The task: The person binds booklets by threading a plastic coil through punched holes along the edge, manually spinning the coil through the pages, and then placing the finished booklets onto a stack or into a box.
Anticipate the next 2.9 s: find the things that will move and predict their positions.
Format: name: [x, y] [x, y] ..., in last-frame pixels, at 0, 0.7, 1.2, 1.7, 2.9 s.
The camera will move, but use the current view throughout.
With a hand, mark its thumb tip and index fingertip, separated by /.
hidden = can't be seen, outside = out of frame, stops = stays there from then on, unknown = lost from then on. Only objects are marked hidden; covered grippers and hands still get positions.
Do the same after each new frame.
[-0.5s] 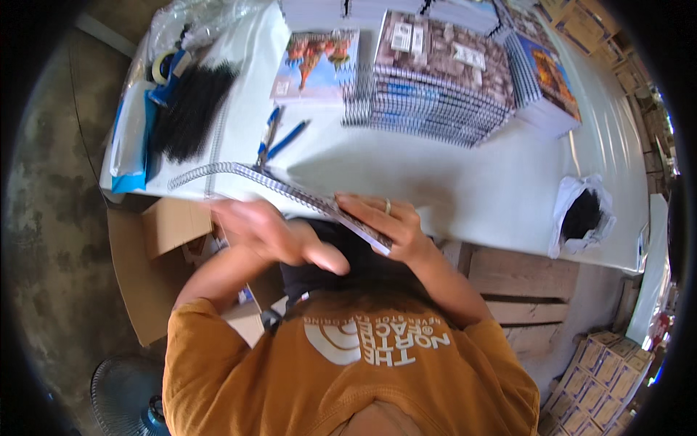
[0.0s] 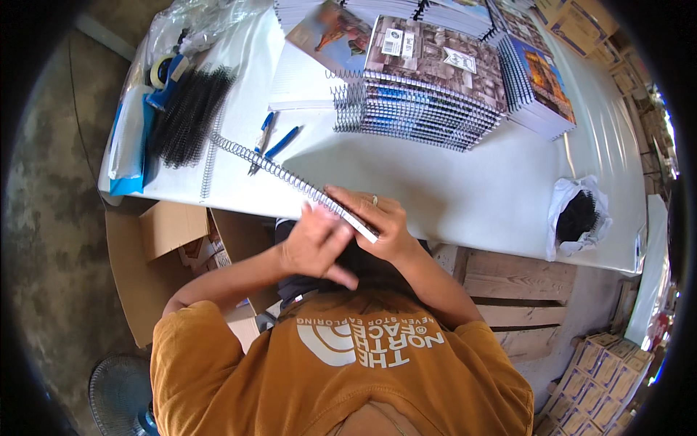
booklet with brown photo cover: [332, 207] [288, 179] [326, 215] [364, 183] [433, 64]
black plastic binding coil: [283, 174] [291, 177] [322, 166] [405, 157] [426, 106]
left hand: [354, 278]/[338, 219] [361, 270]/[308, 212] [311, 175]/[315, 160] [351, 169]/[345, 151] [341, 31]/[325, 27]
right hand: [337, 222]/[333, 190] [322, 226]/[320, 179] [334, 174]/[336, 170] [383, 157]/[394, 136] [505, 114]/[508, 101]

